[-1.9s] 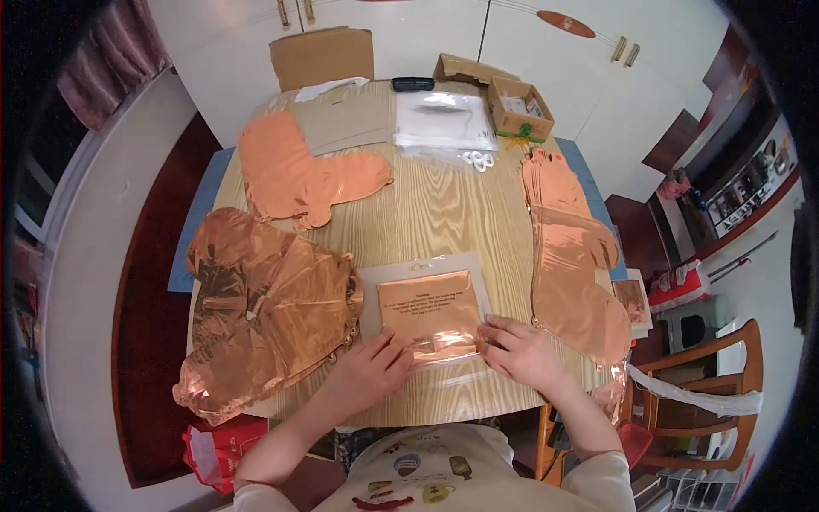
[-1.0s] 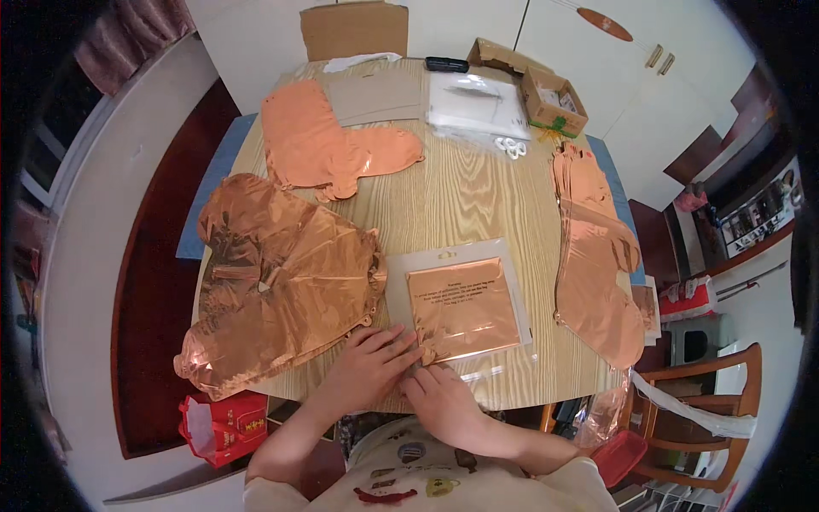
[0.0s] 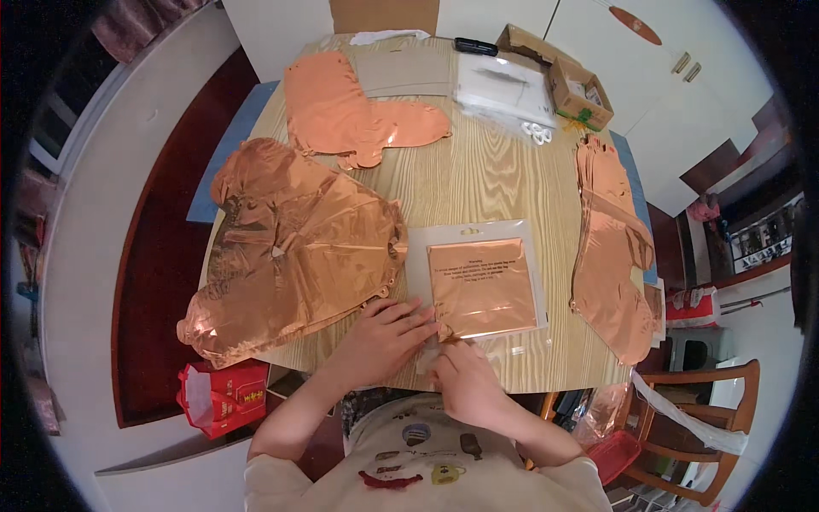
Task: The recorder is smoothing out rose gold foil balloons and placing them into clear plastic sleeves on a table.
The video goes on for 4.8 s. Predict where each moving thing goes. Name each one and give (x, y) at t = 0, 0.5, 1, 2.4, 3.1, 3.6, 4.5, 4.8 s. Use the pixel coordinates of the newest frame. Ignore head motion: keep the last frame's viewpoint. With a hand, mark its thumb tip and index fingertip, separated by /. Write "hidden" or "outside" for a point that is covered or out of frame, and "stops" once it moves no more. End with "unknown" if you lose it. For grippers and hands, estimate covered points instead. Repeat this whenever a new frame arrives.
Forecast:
clear sleeve with folded rose gold balloon and card: (479, 287) (475, 302) (472, 310) (467, 317) (460, 307) (467, 374) (461, 312) (472, 303)
left hand: (417, 345)/(433, 325) (408, 351)/(427, 333) (402, 392)/(413, 366) (405, 360)/(399, 361) (453, 391)/(446, 340) (417, 426)/(412, 391) (412, 326)/(401, 278) (424, 297)/(422, 281)
right hand: (440, 383)/(437, 373) (686, 353)/(679, 352) (527, 400)/(539, 355) (526, 358)/(539, 354) (510, 378)/(502, 352) (518, 415)/(523, 406) (522, 329)/(525, 308) (532, 313)/(528, 302)

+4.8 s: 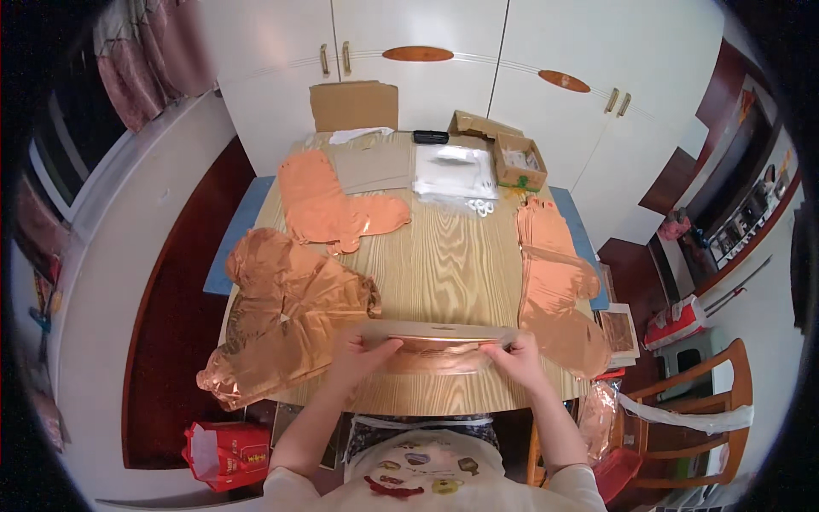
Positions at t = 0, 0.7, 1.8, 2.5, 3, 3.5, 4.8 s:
clear sleeve with folded rose gold balloon and card: (435, 347) (442, 343) (619, 329) stops
left hand: (394, 341)/(392, 330) (403, 340)/(399, 329) (384, 322)/(396, 319) (475, 379)/(477, 359) (317, 433)/(320, 434) (280, 418)/(281, 414) (350, 333)/(347, 326)
right hand: (481, 347)/(478, 339) (484, 348)/(484, 338) (616, 353)/(614, 354) (562, 351)/(555, 359) (367, 340)/(360, 313) (360, 333)/(357, 318) (374, 328)/(363, 312)

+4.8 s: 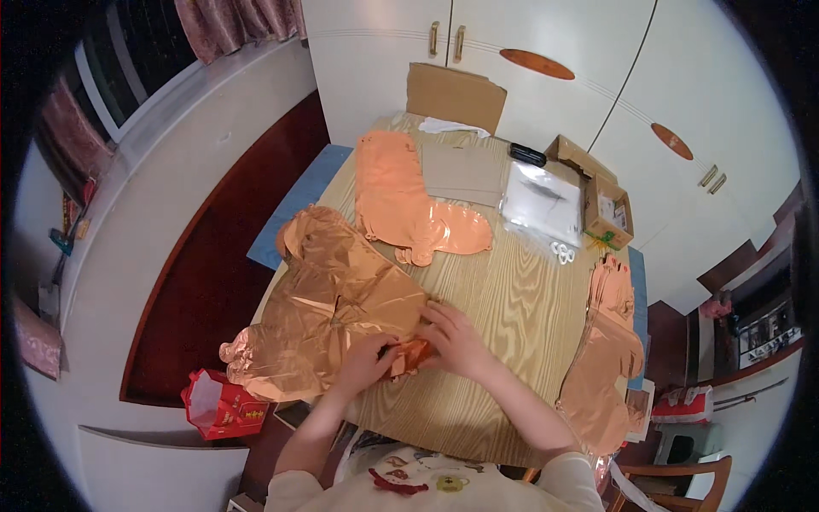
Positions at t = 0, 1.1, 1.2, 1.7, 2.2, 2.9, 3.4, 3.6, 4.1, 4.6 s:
rose gold letter A foil balloon: (348, 314) (396, 312) (425, 328) (471, 340) (464, 334) (488, 324) (506, 329) stops
rose gold lobed letter foil balloon with red valve: (604, 358) (604, 358) (604, 358) (604, 358) (604, 358) (604, 358) (604, 363) (603, 362) (588, 379) (699, 381)
left hand: (399, 350)/(396, 340) (442, 384)/(440, 362) (470, 397)/(464, 370) (424, 398)/(419, 374) (404, 327)/(403, 297) (405, 338)/(391, 332) (458, 373)/(468, 346) (519, 381)/(533, 358) (569, 377)/(577, 364) (562, 379)/(578, 360)
right hand: (425, 352)/(419, 334) (433, 396)/(446, 339) (453, 395)/(465, 344) (542, 320)/(534, 312) (476, 379)/(466, 358) (582, 370)/(597, 347) (582, 366)/(587, 358) (585, 368)/(588, 365) (619, 367)/(619, 365) (710, 375)/(707, 373)

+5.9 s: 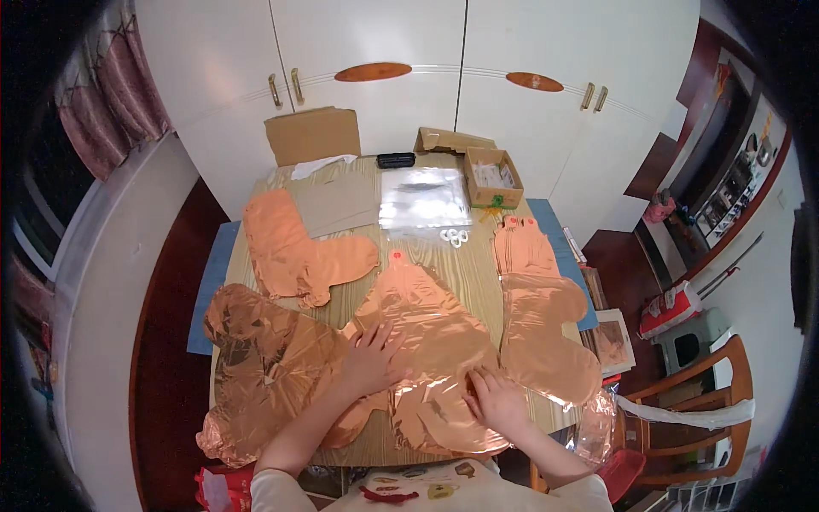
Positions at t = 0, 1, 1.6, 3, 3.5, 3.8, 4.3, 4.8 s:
rose gold lobed letter foil balloon with red valve: (436, 358) (435, 355) (427, 339) stops
rose gold letter L foil balloon: (292, 257) (292, 257) (292, 257) (290, 255) (291, 256) (300, 254) (326, 157) (414, 268)
left hand: (409, 373)/(402, 333) (402, 364)/(396, 324) (271, 294)/(266, 279) (286, 296)/(285, 285) (296, 297)/(288, 280) (297, 298)/(291, 283) (298, 297)/(293, 289) (289, 294)/(286, 283)
right hand: (468, 397)/(474, 372) (466, 392)/(470, 364) (304, 294)/(306, 286) (301, 287)/(303, 283) (302, 281)/(310, 276) (307, 271)/(314, 270) (349, 142)/(355, 141) (429, 330)/(401, 299)

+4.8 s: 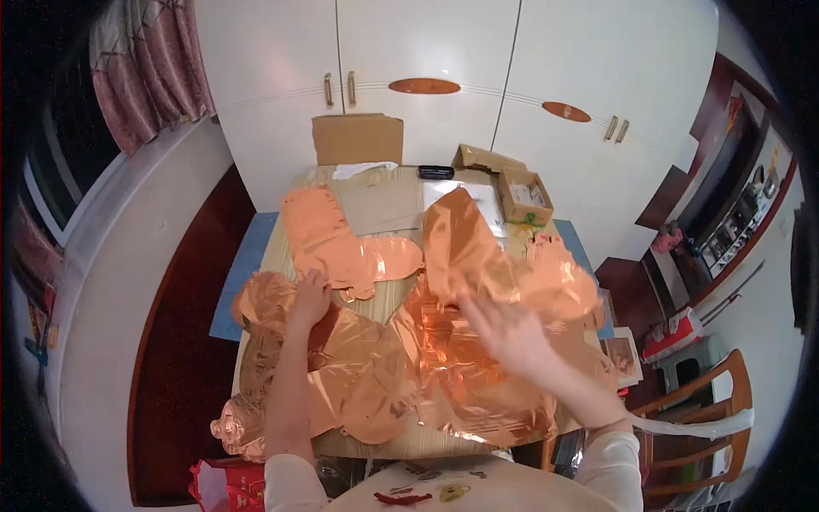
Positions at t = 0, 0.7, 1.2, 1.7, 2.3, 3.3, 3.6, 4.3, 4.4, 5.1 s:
rose gold letter L foil balloon: (479, 264) (467, 365) (463, 366) (467, 369) (464, 374) stops
left hand: (328, 287)/(326, 277) (435, 384)/(434, 352) (431, 392)/(432, 356) (432, 395)/(430, 359) (429, 399)/(432, 372) (435, 402)/(446, 373) (438, 402)/(447, 375) (442, 403)/(452, 375) (442, 404)/(452, 374) (461, 368)/(464, 328)
right hand: (485, 322)/(466, 290) (446, 425)/(442, 404) (491, 358)/(490, 336) (499, 359)/(493, 339) (498, 363)/(494, 343) (496, 361)/(494, 340) stops

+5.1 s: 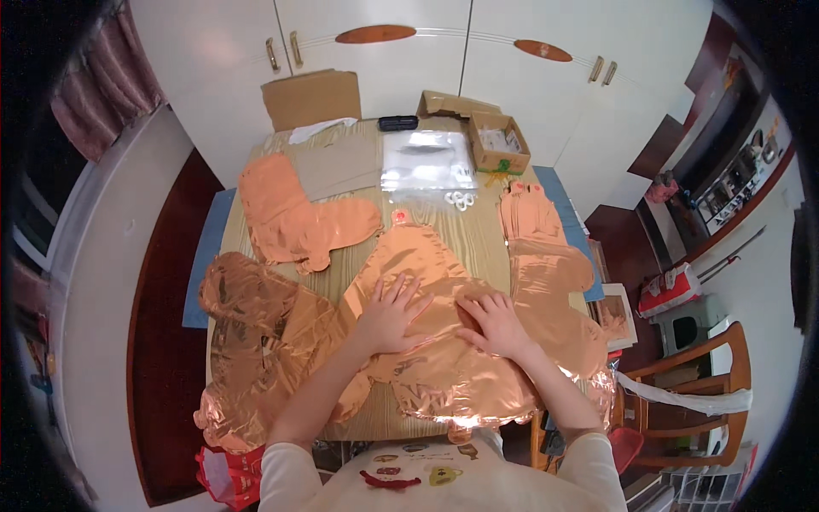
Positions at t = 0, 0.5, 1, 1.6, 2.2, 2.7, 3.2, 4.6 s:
rose gold lobed letter foil balloon with red valve: (475, 291) (488, 291) (469, 297) (462, 296) (450, 274) stops
right hand: (463, 329)/(465, 298) (475, 300)/(486, 287) (479, 282)/(476, 280) (458, 330)/(458, 310) (448, 334)/(445, 288) (450, 338)/(444, 269) (449, 339)/(444, 268) (530, 421)/(534, 405)

